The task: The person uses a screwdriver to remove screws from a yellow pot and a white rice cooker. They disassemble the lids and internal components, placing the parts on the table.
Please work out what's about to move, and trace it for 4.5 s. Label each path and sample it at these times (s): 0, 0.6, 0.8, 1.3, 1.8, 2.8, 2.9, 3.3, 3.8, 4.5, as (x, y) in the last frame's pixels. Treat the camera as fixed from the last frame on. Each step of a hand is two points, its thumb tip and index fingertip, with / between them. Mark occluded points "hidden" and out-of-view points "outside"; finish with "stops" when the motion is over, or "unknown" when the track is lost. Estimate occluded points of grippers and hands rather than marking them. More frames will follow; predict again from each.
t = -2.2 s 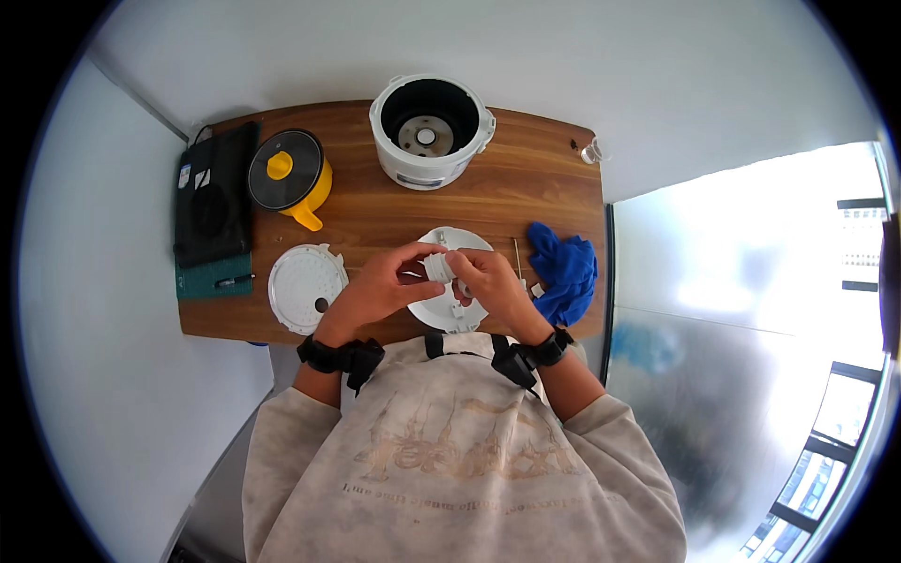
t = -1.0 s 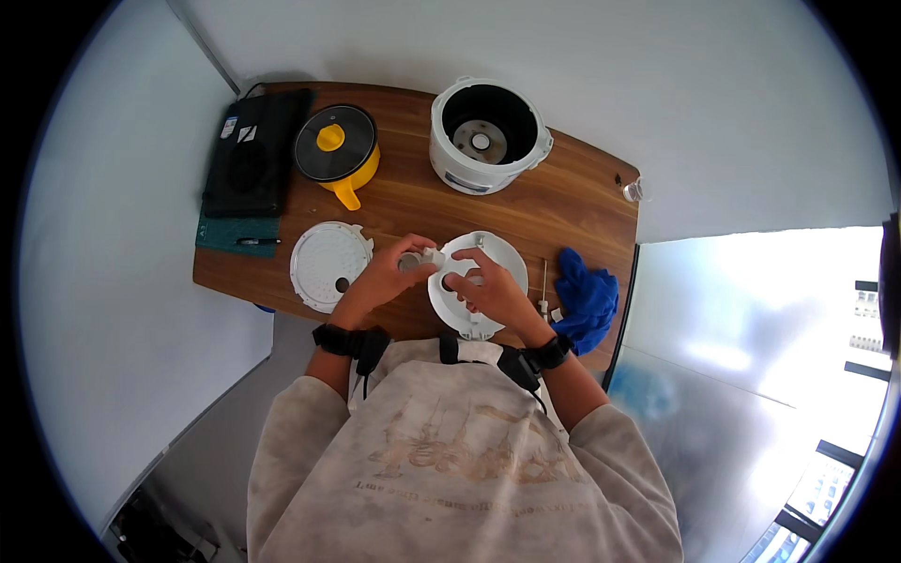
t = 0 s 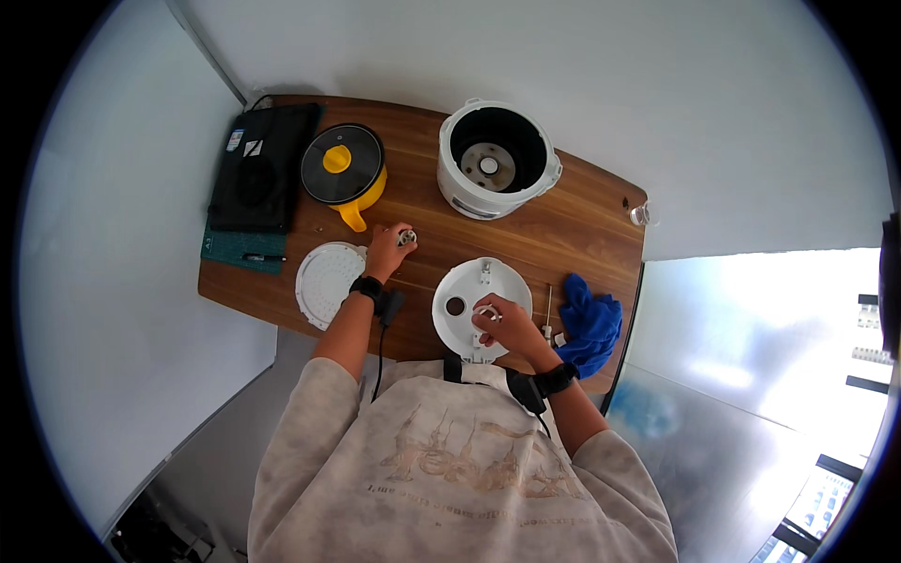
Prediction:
translucent sealing ring: (487, 312) (486, 319) (488, 318) (468, 304) (429, 289) (388, 242) stops
left hand: (414, 247)/(406, 226) (392, 250)/(388, 226) (396, 253)/(390, 229) (427, 294)/(424, 264) (433, 305)/(428, 274) (391, 255)/(382, 231) (390, 255)/(380, 230) (413, 268)/(401, 253) (447, 308)/(449, 294) (454, 300)/(460, 277)
right hand: (475, 318)/(476, 313) (475, 324)/(476, 318) (477, 324)/(479, 316) (468, 303)/(463, 296) (431, 289)/(421, 283) (523, 325)/(518, 316) (524, 327)/(519, 318) (533, 327)/(537, 321) (521, 326)/(522, 316) (514, 320)/(528, 300)

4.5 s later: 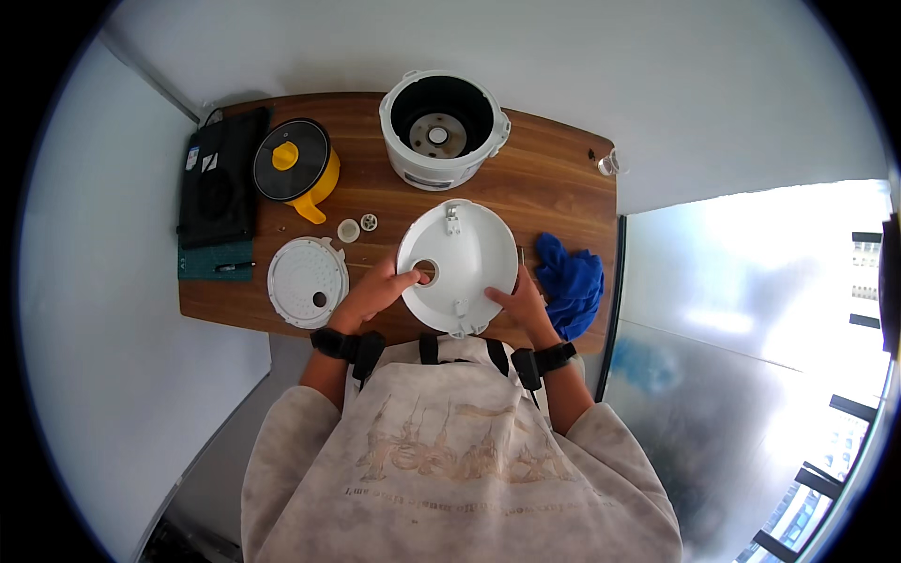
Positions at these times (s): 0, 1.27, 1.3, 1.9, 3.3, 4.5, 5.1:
white domed cooker lid: (456, 267) (466, 280) (466, 277) (446, 276) (472, 285) (433, 277) (463, 249)
left hand: (417, 276)/(422, 252) (415, 269)/(415, 225) (411, 266)/(410, 227) (421, 246)/(413, 232) (420, 266)/(419, 253) (397, 274)/(393, 253) (382, 203)/(380, 192)
right hand: (487, 288)/(499, 266) (514, 274)/(517, 254) (511, 273)/(517, 251) (474, 299)/(491, 279) (439, 284)/(456, 278) (410, 276)/(419, 273) (455, 231)/(460, 234)

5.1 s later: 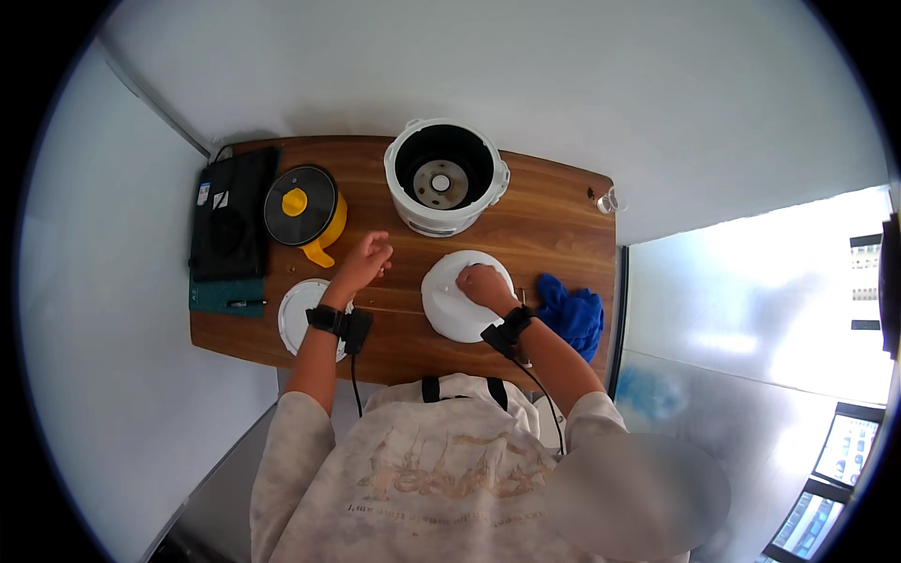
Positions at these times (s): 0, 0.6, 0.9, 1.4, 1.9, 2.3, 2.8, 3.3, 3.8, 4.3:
white rice cooker body: (445, 175) (444, 175) (443, 177) (430, 208) (389, 329) (394, 339) (410, 327) stops
white domed cooker lid: (467, 296) (487, 290) stops
screwdriver: (524, 298) (524, 298) (524, 298) (524, 298) (524, 298) (524, 298) (524, 298) (524, 298) (529, 342) (536, 339)
left hand: (390, 248)/(388, 236) (411, 181)/(395, 163) (407, 188)/(393, 164) (387, 234)/(358, 209) (345, 356)/(325, 327) (353, 367)/(334, 339) (367, 353)/(346, 322) (367, 344)/(347, 321) (390, 328)/(389, 312) (409, 322)/(413, 312)
right hand: (460, 274)/(465, 276) (482, 188)/(499, 178) (482, 194)/(499, 178) (480, 229)/(497, 202) (438, 350)/(449, 294) (442, 361)/(454, 313) (455, 349)/(467, 301) (453, 348)/(469, 298) (520, 338)/(531, 320) (521, 339)/(538, 321)

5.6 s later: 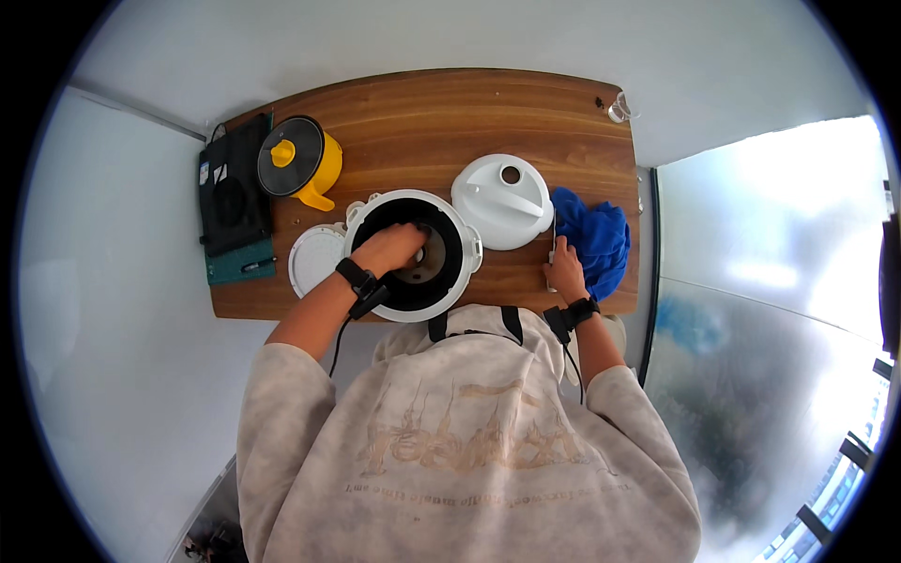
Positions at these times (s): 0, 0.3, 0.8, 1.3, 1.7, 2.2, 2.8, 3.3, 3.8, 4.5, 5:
screwdriver: (552, 256) (557, 255) (531, 250) (450, 265) (436, 263) (435, 267) (441, 266) (430, 267) (407, 263) (401, 260) (400, 261)
left hand: (410, 261)/(418, 242) (412, 257)/(419, 241) (350, 231)/(341, 215) (372, 245)/(355, 220) stops
right hand: (547, 265)/(558, 242) (551, 263)/(561, 242) (549, 269)/(543, 238) (472, 267)/(471, 261) (464, 267)/(460, 260) (459, 272)/(457, 265) (452, 269)/(452, 264) (445, 263)/(447, 258) (428, 259)/(431, 253) stops

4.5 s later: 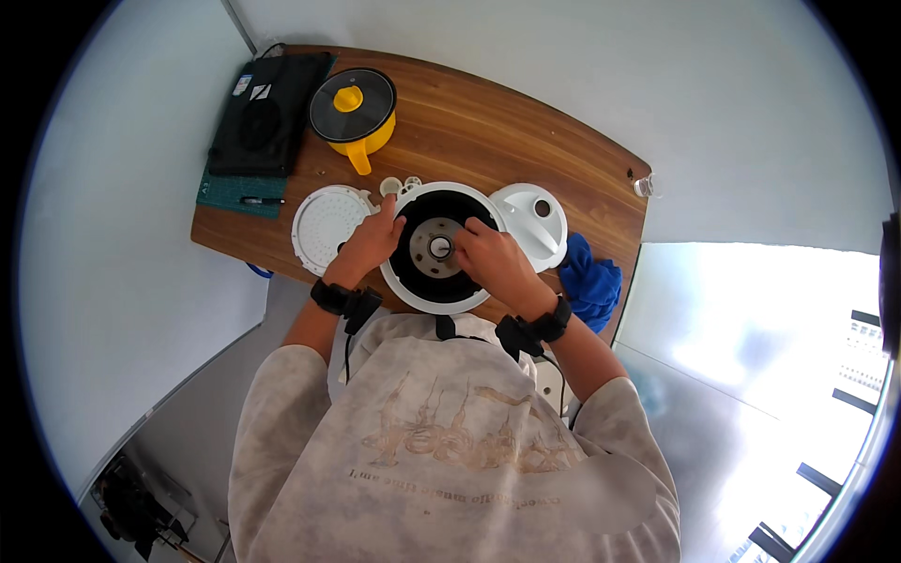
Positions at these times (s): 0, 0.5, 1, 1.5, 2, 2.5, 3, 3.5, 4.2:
screwdriver: (453, 249) (451, 250) (462, 255) (542, 237) (567, 266) (538, 275) (544, 254) (541, 252) (537, 261)
left hand: (403, 218)/(391, 198) (403, 218)/(392, 198) (406, 216)/(393, 194) (383, 209)/(380, 207) (376, 228)/(381, 213) (378, 270)/(388, 210) (375, 268)/(391, 210) (372, 267)/(383, 212) (371, 269)/(380, 212)
right hand: (460, 251)/(464, 248) (461, 255)/(462, 249) (472, 255)/(472, 246) (579, 255)/(562, 241) (540, 284)/(542, 269) (503, 287)/(507, 248) (508, 264)/(516, 234) (504, 265)/(512, 234) (506, 284)/(512, 241)

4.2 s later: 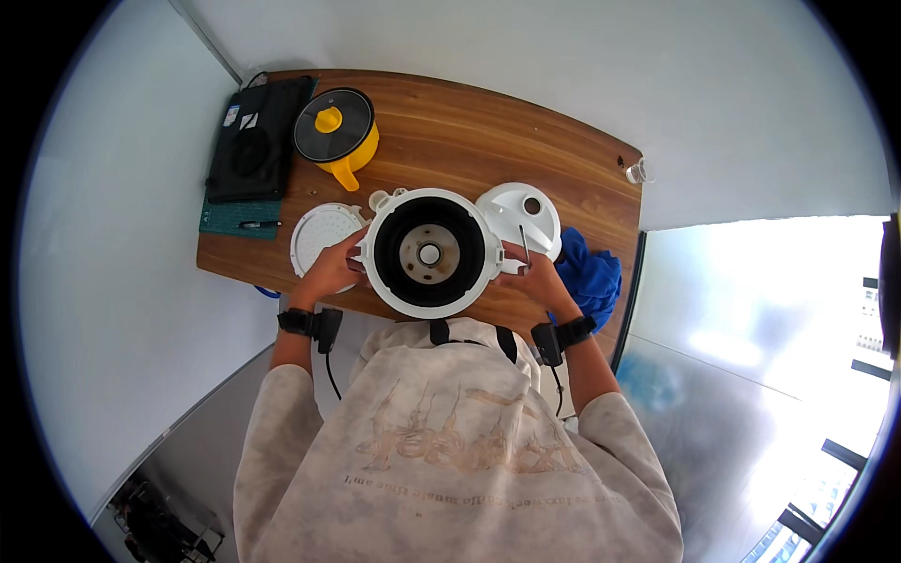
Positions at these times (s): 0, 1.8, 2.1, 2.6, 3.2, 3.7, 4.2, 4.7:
white rice cooker body: (428, 253) (426, 254) (422, 254) (417, 250) (417, 251) (444, 264) (439, 234) (441, 155)
screwdriver: (528, 259) (530, 297) (515, 295) (512, 280) (524, 269) (523, 257) (538, 255) (535, 272)
small white plastic condensation collector: (512, 263) (536, 298) (524, 298) stops
left hand: (366, 281)/(370, 225) (362, 260)/(359, 248) (370, 255)/(356, 246) (369, 253)/(352, 240) (377, 274)/(359, 244) (388, 270)/(372, 231) (383, 248)/(372, 211) (395, 169)/(388, 145)
right hand: (498, 284)/(501, 241) (521, 312)/(538, 283) (516, 314)/(527, 281) (521, 297)/(516, 285) (519, 278)/(514, 278) (509, 269)/(502, 243) (524, 247)/(511, 235) (517, 265)/(513, 258)

